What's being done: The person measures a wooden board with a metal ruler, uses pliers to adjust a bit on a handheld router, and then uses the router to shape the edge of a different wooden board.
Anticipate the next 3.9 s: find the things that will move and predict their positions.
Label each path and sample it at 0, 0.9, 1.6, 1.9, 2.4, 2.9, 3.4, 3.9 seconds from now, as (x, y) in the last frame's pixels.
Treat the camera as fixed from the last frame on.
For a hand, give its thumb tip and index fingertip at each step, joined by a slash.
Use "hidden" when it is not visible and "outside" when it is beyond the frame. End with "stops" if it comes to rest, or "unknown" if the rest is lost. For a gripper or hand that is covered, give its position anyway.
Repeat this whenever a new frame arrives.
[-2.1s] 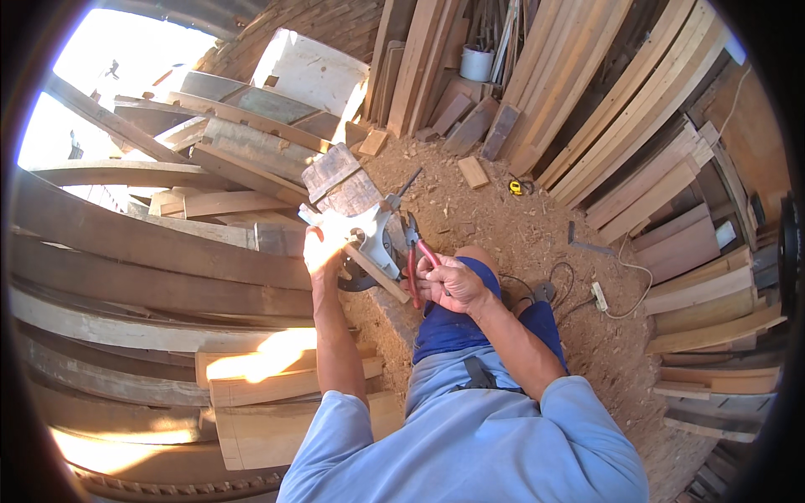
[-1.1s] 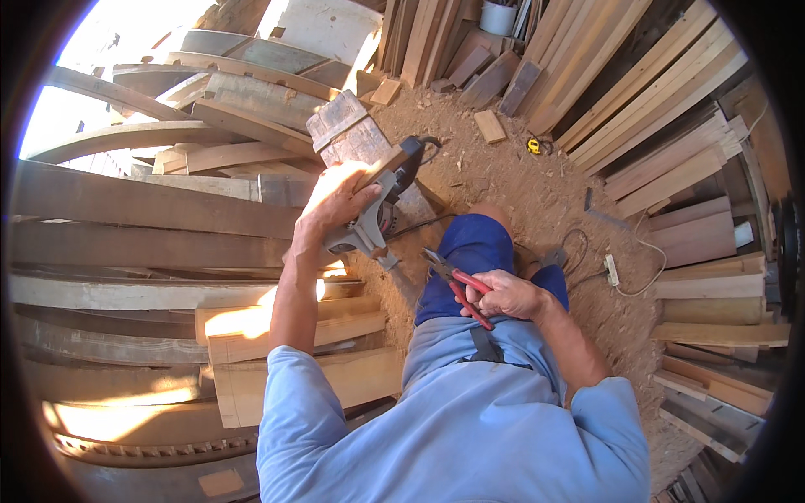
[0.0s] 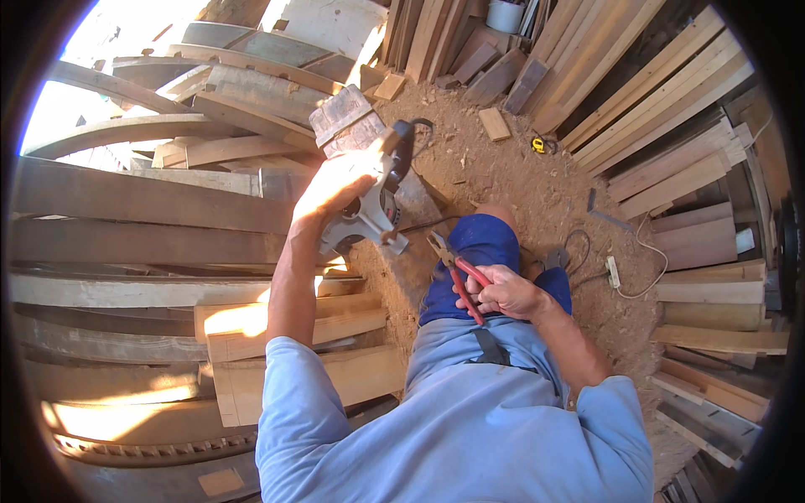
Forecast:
handheld electric router: (375, 201) (374, 212) (374, 210) (373, 211) (367, 196) (366, 187) (362, 183) (368, 195)
red-handled pliers: (455, 269) (421, 295) (418, 288) (417, 288) (450, 270) (419, 256) (439, 223) (462, 245)
left hand: (376, 176)/(374, 165) (374, 207)/(374, 175) (377, 206)/(378, 175) (377, 209)/(380, 177) (368, 170)/(364, 174) (342, 154)/(342, 150) (337, 154)/(335, 151) (375, 182)/(381, 157)
right hand: (481, 301)/(475, 293) (457, 319)/(451, 317) (446, 311)/(439, 307) (450, 311)/(440, 310) (458, 296)/(456, 295) (429, 277)/(431, 282) (445, 265)/(444, 256) (488, 289)/(483, 281)

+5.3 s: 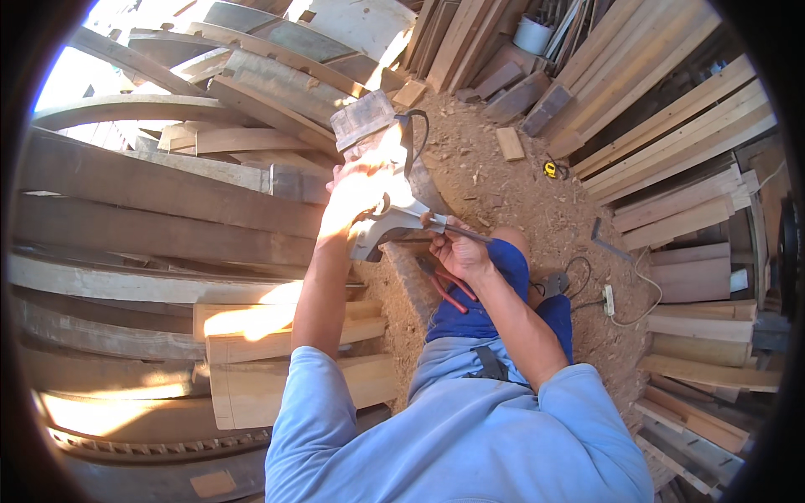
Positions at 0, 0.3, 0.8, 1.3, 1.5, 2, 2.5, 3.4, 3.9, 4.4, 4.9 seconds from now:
handheld electric router: (392, 199) (391, 200) (390, 211) (377, 224) stops
red-handled pliers: (444, 282) (439, 280) (470, 265) (431, 305) (420, 307) (410, 303) (412, 304) (420, 307) (422, 309) (416, 307) (411, 306)
left hand: (388, 171)/(381, 163) (396, 183)/(388, 176) (390, 200)/(388, 186) (369, 213)/(373, 191) (369, 215)/(372, 191) (368, 217)/(374, 190) (372, 214)/(378, 194) (390, 222)/(394, 195) (389, 221)/(393, 196) (381, 219)/(388, 196) (373, 218)/(382, 192)
right hand: (445, 221)/(436, 219) (432, 305)/(443, 279) (484, 285)/(480, 283) (461, 337)/(458, 332) (452, 338)/(447, 331) (442, 334)/(438, 329) (440, 338)/(432, 329) (445, 337)/(442, 332) (447, 337)/(443, 331) (442, 340)/(424, 335) (439, 341)/(421, 337)

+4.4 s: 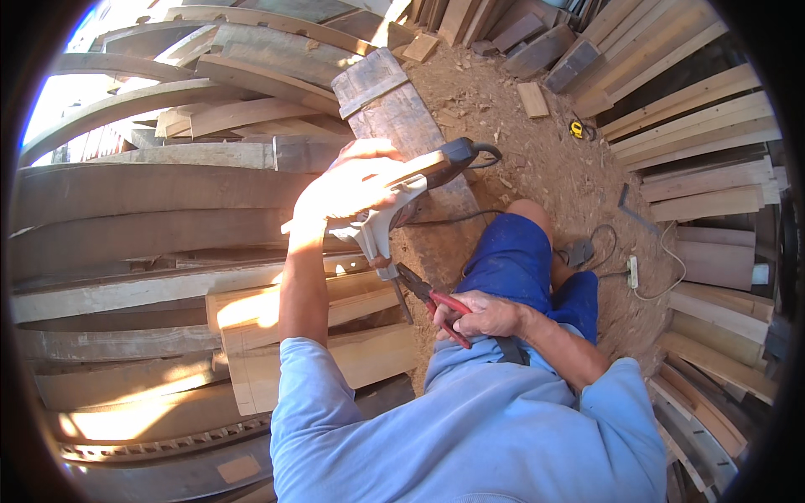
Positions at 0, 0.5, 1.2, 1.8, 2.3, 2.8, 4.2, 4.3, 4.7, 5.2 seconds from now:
handheld electric router: (394, 202) (392, 201) (392, 204) (389, 204) (390, 186) (378, 173) (403, 193) (407, 196) (403, 212) (410, 175)
red-handled pliers: (431, 298) (427, 297) (428, 296) (441, 294) (584, 253) hidden (569, 194) (569, 194) (569, 194) hidden
left hand: (391, 201)/(399, 172) (383, 198)/(392, 167) (389, 202)/(398, 172) (384, 198)/(394, 171) (375, 149)/(369, 139) (342, 184)/(336, 179) (349, 161)/(312, 161) (361, 135)/(342, 142) (349, 165)/(352, 162) (270, 184)/(275, 161)
right hand: (459, 331)/(440, 325) (456, 332)/(437, 328) (452, 324)/(453, 320) (469, 329)/(462, 329) (574, 271)/(575, 278) (594, 206)/(603, 192) (450, 236)/(443, 250) (450, 236)/(447, 250) (453, 242)/(440, 250) (574, 264)/(532, 215)

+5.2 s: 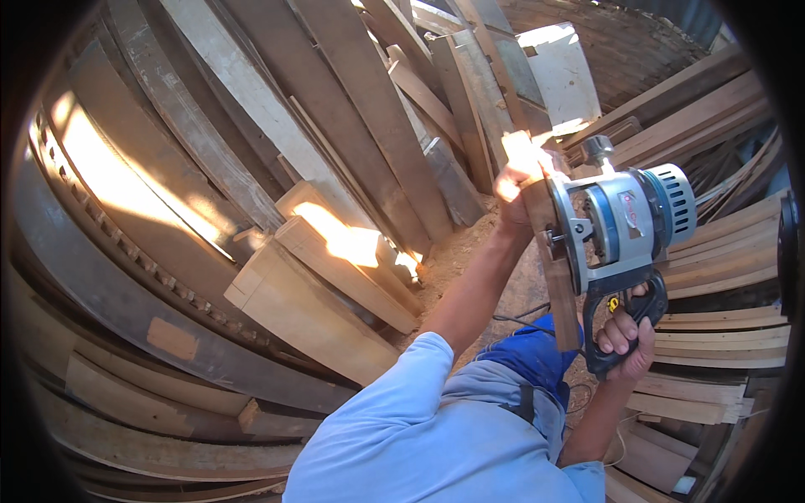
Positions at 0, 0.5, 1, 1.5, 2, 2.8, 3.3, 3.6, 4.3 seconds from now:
handheld electric router: (616, 233) (649, 310) (616, 355) (604, 350) (599, 356) (600, 358) (598, 361) (597, 359) (637, 371)
wide pale wooden board: (311, 314) (311, 314) (321, 321) (324, 327) (383, 310) (699, 184) (583, 141) (469, 112) (493, 281)
left hand: (528, 170)/(542, 163) (314, 237)/(276, 226) (267, 284)/(245, 274) (273, 304)/(262, 294) (346, 278)/(335, 265) unknown
right hand: (650, 318)/(640, 289) (657, 329)/(659, 322) (628, 359)/(624, 367) (617, 349)/(614, 357) (610, 356)/(607, 363) (606, 358)/(600, 367) (604, 363)/(597, 371) (603, 363)/(598, 371) (640, 378)/(637, 382)

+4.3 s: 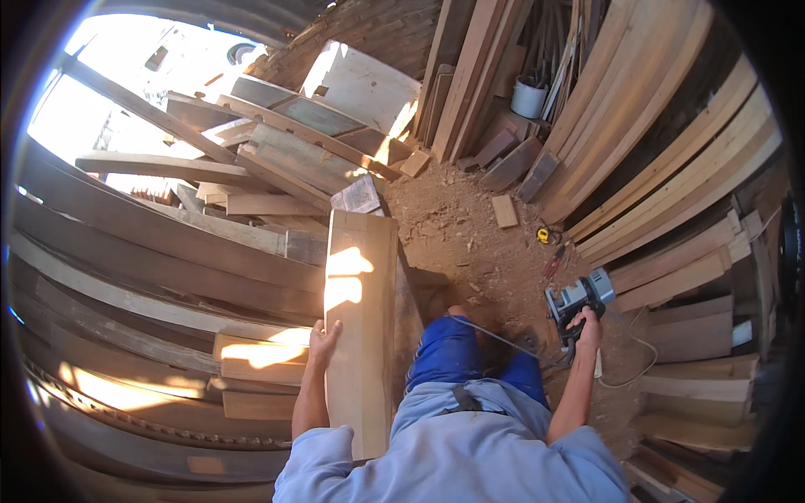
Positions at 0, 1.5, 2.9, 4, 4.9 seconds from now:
handheld electric router: (577, 302) (519, 299) (554, 304) (573, 392) (517, 418)
wide pale wooden board: (360, 327) (404, 330) (394, 333) (401, 337) (407, 344)
left hand: (340, 322)/(335, 321) (435, 430)/(427, 442) (428, 438)/(422, 441) (399, 419)/(387, 419) (404, 401)/(396, 404)
right hand: (585, 307)/(584, 312) (527, 291)/(530, 290) (563, 304)/(565, 303) (587, 439)/(590, 417) (530, 459)/(532, 442)

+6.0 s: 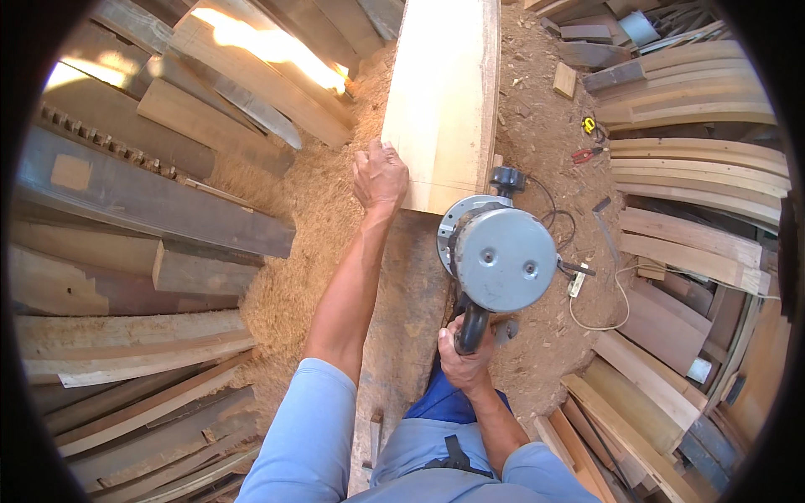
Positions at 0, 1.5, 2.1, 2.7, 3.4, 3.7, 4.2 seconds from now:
handheld electric router: (496, 255) (507, 216) (507, 203) (518, 254) (559, 344) (554, 343) (536, 319)
wide pale wooden board: (445, 94) (445, 95) (443, 94) (442, 89) (445, 72) (455, 69) (417, 83)
left hand: (387, 145)/(378, 146) (390, 145)/(381, 146) (389, 145)/(380, 147) (385, 143)/(375, 145) (481, 153)/(442, 102) (469, 140)/(429, 83) (433, 129)/(410, 80)
right hand: (444, 331)/(456, 322) (457, 299)/(467, 293) (460, 288)/(469, 280) (486, 342)/(498, 320) (555, 361)/(557, 356) (552, 361)/(554, 357) (542, 340)/(545, 336)

